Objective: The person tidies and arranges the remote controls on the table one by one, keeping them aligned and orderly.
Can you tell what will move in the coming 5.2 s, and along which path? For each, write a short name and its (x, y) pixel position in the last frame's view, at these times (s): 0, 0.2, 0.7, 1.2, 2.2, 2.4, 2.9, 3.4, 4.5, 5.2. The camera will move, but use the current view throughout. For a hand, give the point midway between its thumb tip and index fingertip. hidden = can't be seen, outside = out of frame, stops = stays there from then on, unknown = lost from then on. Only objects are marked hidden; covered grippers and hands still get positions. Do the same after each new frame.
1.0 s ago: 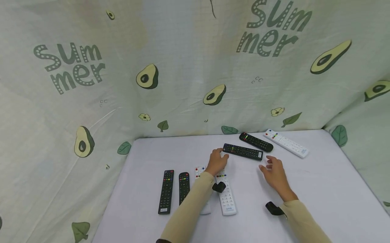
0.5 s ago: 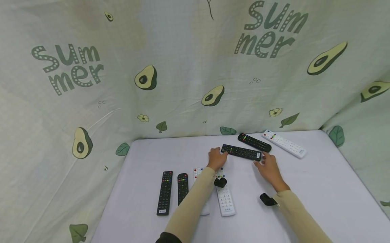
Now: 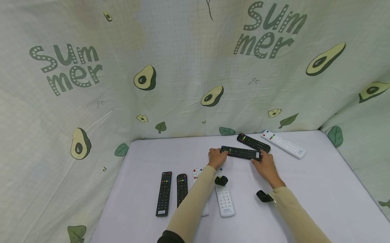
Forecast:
black rectangular remote with white label: (241, 153) (241, 154) (242, 155) (244, 165) (245, 181) (246, 183) (249, 185) (249, 189) (249, 191) (248, 193)
left hand: (225, 151) (226, 152) (226, 151) (224, 156) (226, 166) (228, 167) (232, 169) (235, 168) (238, 169) (242, 170)
right hand: (261, 157) (261, 158) (265, 162) (266, 175) (266, 196) (267, 199) (269, 205) (265, 211) (260, 212) (257, 211)

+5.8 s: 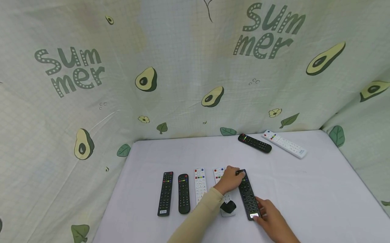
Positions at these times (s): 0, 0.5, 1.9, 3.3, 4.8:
black rounded remote: (255, 143) (255, 143) (254, 143) (250, 150) (250, 167)
left hand: (245, 173) (244, 171) (233, 148) (236, 148) (232, 160)
right hand: (257, 210) (262, 198) (274, 148) (268, 153) (271, 175)

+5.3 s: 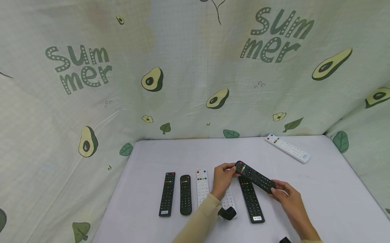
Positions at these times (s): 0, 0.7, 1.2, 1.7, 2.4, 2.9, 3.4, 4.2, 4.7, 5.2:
black rounded remote: (256, 178) (265, 185) (270, 189) (269, 191) stops
white remote: (288, 148) (288, 148) (288, 148) (288, 148) (288, 148) (288, 148) (288, 148) (285, 150) (281, 154) (277, 156)
left hand: (239, 168) (249, 172) (256, 169) (259, 171) (263, 174) (263, 170) (255, 162) (249, 158) (248, 155) (250, 154)
right hand: (277, 188) (284, 199) (284, 206) (282, 208) (282, 207) (296, 187) (320, 161) (310, 157) (307, 159) (304, 161)

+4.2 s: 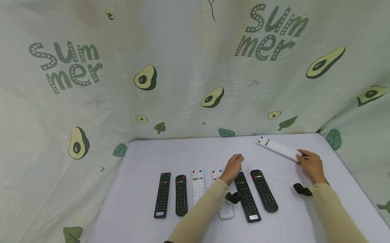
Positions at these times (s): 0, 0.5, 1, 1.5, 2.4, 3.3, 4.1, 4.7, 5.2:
white remote: (280, 148) (276, 153) (273, 155) (271, 158) (269, 159) (270, 172) (277, 187) (287, 194) (289, 196)
left hand: (245, 157) (244, 154) (246, 153) (247, 154) (249, 154) (248, 161) (260, 167) (271, 171) (276, 176)
right hand: (304, 155) (301, 157) (298, 159) (296, 162) (292, 164) (295, 182) (296, 204) (303, 212) (305, 216)

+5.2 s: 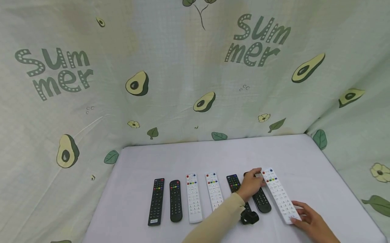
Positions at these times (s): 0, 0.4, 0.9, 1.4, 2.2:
left hand: (267, 176) (272, 178) (273, 181) (254, 173) (204, 165)
right hand: (296, 214) (294, 214) (295, 215) (295, 200) (293, 186)

